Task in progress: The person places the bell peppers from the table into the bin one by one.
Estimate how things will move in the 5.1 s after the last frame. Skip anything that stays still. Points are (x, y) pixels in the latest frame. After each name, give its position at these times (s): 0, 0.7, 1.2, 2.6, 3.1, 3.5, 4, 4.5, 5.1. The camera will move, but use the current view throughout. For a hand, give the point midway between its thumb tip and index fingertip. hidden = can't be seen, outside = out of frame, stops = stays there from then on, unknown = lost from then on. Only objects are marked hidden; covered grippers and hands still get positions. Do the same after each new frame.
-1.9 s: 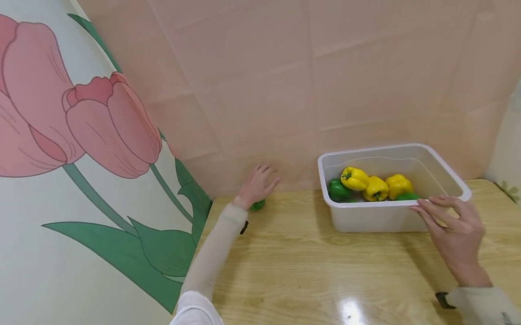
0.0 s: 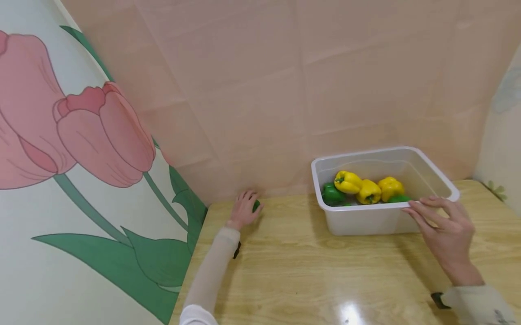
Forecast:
green bell pepper: (254, 207) (253, 206) (254, 206) (255, 207) (259, 203) (263, 201) (264, 198) (267, 196) (273, 190)
left hand: (271, 200) (267, 201) (268, 202) (271, 206) (273, 203) (279, 201) (281, 198) (283, 195) (289, 190)

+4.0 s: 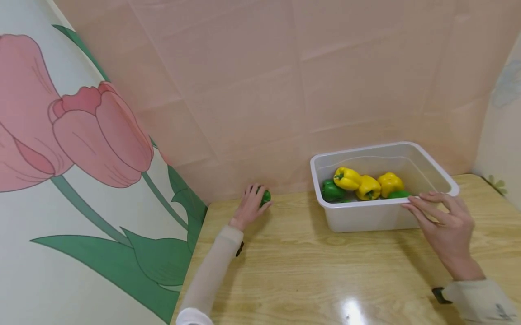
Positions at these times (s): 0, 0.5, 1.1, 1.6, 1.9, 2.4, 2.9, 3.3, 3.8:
green bell pepper: (264, 197) (266, 194) (272, 188) (279, 184) (283, 181) (290, 173) (303, 169) (313, 163) (322, 157)
left hand: (280, 196) (283, 193) (289, 187) (296, 183) (300, 179) (308, 173) (322, 168) (333, 164) (342, 157)

